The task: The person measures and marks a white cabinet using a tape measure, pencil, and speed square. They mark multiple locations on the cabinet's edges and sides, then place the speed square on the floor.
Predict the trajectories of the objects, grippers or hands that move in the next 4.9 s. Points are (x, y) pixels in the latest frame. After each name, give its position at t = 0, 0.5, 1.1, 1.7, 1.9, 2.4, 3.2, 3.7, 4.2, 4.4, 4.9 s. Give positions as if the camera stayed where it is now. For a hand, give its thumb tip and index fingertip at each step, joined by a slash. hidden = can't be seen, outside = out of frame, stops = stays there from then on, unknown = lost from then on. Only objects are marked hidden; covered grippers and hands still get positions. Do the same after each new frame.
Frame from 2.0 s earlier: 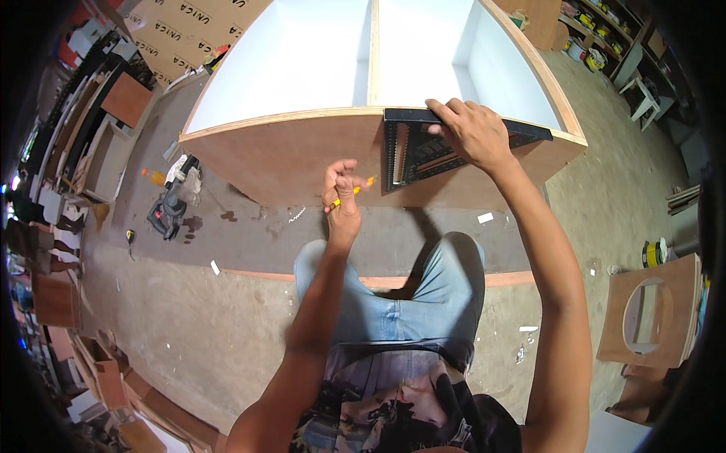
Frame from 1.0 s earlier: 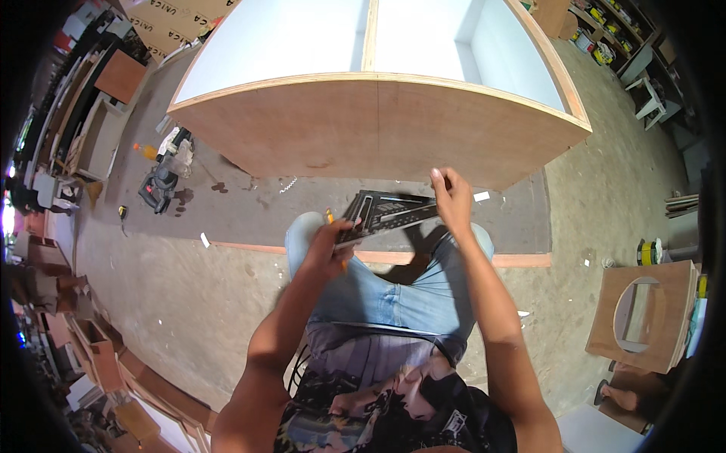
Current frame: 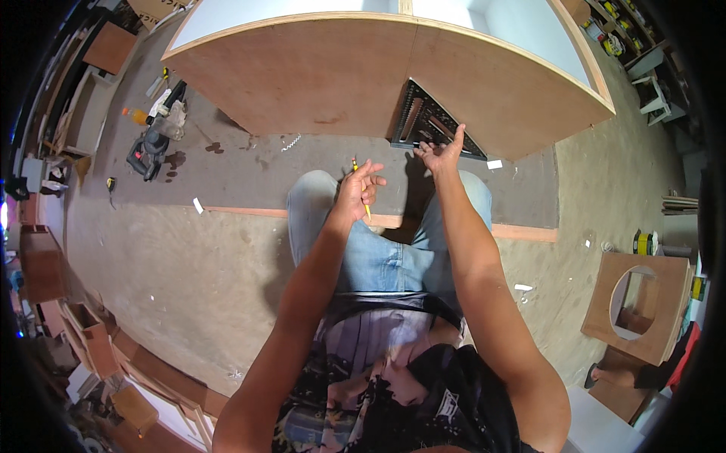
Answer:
yellow pencil: (361, 187) (359, 192) (361, 190) (377, 118) (386, 121) (383, 121) (380, 121) (370, 153) (388, 149) (389, 149) (392, 132)
left hand: (366, 159)/(381, 167) (366, 162)/(379, 169) (368, 162)/(380, 169) (389, 117)/(383, 111) (398, 123)/(392, 119) (399, 122)/(392, 118) (395, 123)/(388, 121) (363, 136)/(372, 146) (389, 155)/(385, 151) (389, 156)/(386, 150) (386, 138)/(387, 131)

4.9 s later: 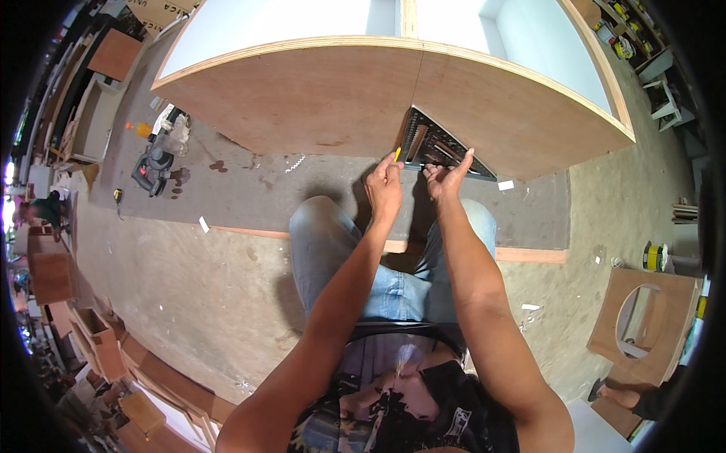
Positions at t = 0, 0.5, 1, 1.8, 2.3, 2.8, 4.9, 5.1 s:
black triangular speed square: (434, 145) (435, 145) (436, 148) (294, 259) (220, 259) (258, 279) (625, 50) (619, 39)
yellow pencil: (397, 155) (398, 158) (349, 200) (227, 310) (191, 277) hidden (618, 40) (608, 25)
left hand: (391, 163)/(392, 154) (393, 165)/(395, 158) (361, 171)/(374, 175) (236, 302)/(238, 297) (227, 276)/(219, 278) (277, 307)/(267, 309) (634, 63)/(628, 60) (629, 47)/(621, 44)
right hand: (473, 151)/(444, 153) (474, 153)/(450, 155) (473, 151)/(445, 159) (364, 303)/(336, 252) (559, 122)/(560, 89) (556, 127)/(564, 112) unknown

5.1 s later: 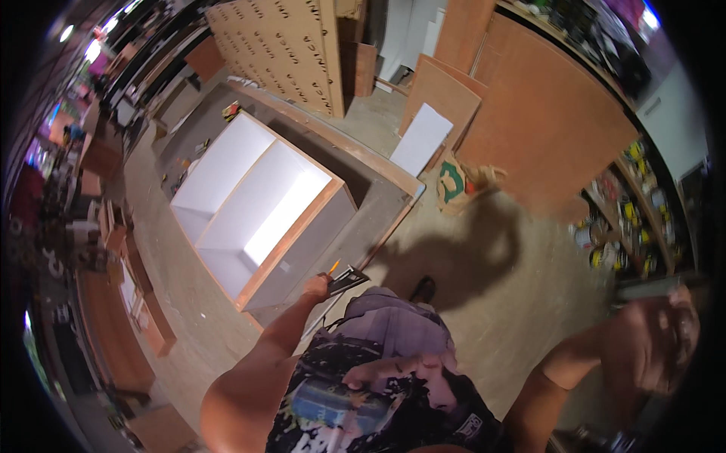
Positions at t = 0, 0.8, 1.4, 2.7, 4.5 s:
black triangular speed square: (348, 280) (370, 124) (305, 78) (266, 138) (262, 145)
yellow pencil: (335, 266) (357, 123) (291, 86) (306, 138) (295, 140)
left hand: (325, 290)/(329, 284) (358, 141)/(360, 129) (299, 92)/(297, 87) (300, 129)/(306, 133) (285, 140)/(286, 140)

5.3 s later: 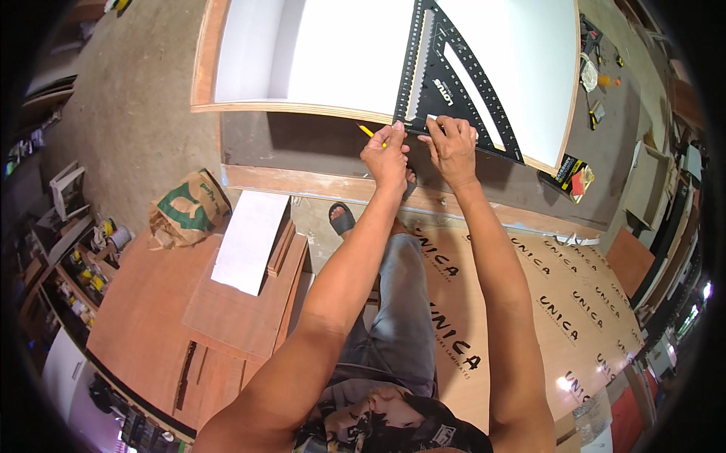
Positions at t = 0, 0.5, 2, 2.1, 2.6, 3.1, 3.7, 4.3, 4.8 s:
black triangular speed square: (445, 93) (446, 91) (448, 92) (456, 92) (483, 291) (430, 169) (430, 137) (428, 137) (423, 133)
yellow pencil: (370, 134) (351, 149) (339, 186) (323, 207) (249, 222) (329, 89) (329, 96) (341, 231) (331, 353)
left hand: (402, 126)/(396, 127) (375, 154)/(370, 150) (348, 182)/(345, 181) (331, 205)/(329, 203) (259, 195)/(265, 191) (348, 84)/(335, 76) (342, 89)/(334, 86) (350, 242)/(352, 231) (347, 361)/(336, 347)
right hand: (422, 138)/(429, 120) (424, 137)/(430, 120) (433, 139)/(434, 122) (442, 142)/(442, 124) (495, 325)/(505, 324) (439, 167)/(426, 149) (436, 144)/(423, 116) (434, 145)/(431, 125) (428, 140)/(430, 121)

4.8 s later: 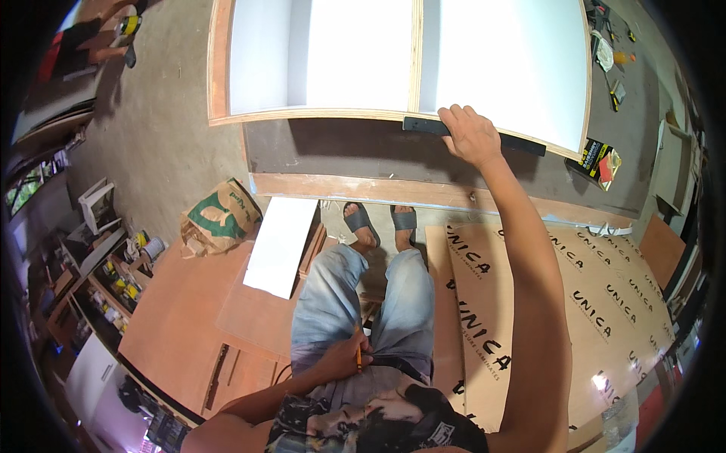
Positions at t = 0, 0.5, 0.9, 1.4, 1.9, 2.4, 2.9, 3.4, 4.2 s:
yellow pencil: (358, 353) (347, 360) (363, 194) (375, 158) (374, 153) (380, 150) (381, 101) (380, 100) (374, 140)
left hand: (373, 361)/(363, 348) (358, 352)/(352, 353) (381, 204)/(365, 177) (394, 161)/(375, 148) (391, 158)/(372, 144) (394, 150)/(380, 140) (410, 111)/(393, 102) (410, 107)/(393, 100) (406, 143)/(386, 132)
right hand: (446, 135)/(446, 115) (453, 144)/(452, 122) (455, 140)/(456, 120) (455, 135)/(455, 117) (459, 126)/(455, 108) (472, 115)/(468, 99) (466, 107)/(467, 98) stops

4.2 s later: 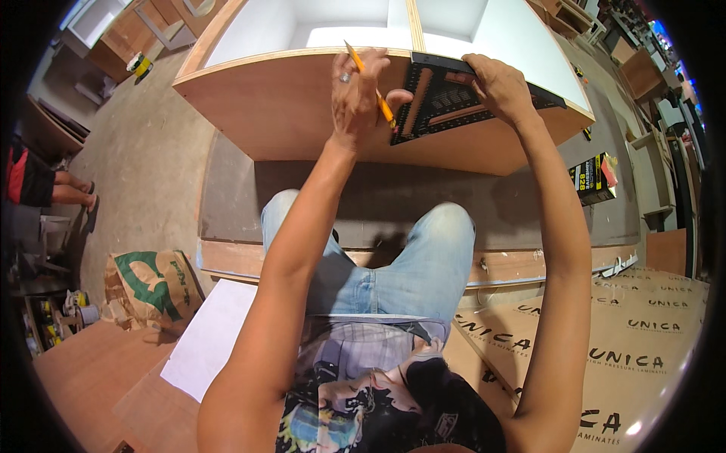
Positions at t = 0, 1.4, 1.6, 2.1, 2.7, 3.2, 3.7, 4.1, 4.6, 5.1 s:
black triangular speed square: (445, 99) (444, 102) (444, 100) (451, 101) (441, 211) (423, 187) (417, 150) stops
yellow pencil: (371, 86) (379, 175) (383, 159) (363, 133) (378, 235) (384, 196) (346, 205) (349, 207) (339, 215) (340, 215)
left hand: (414, 91)/(389, 63) (385, 160)/(388, 152) (389, 149)/(389, 143) (388, 104)/(389, 103) (405, 246)/(411, 222) (400, 184)/(408, 193) (350, 175)/(371, 186) (357, 183)/(369, 189) (348, 189)/(359, 195) (350, 190)/(360, 195)
right hand: (471, 77)/(469, 62) (464, 76)/(468, 64) (463, 76)/(468, 63) (466, 78)/(468, 61) (450, 159)/(456, 168) (466, 181)/(471, 181) (448, 152)/(414, 147) (450, 146)/(420, 138) (451, 148)/(428, 140) (452, 149)/(429, 144)

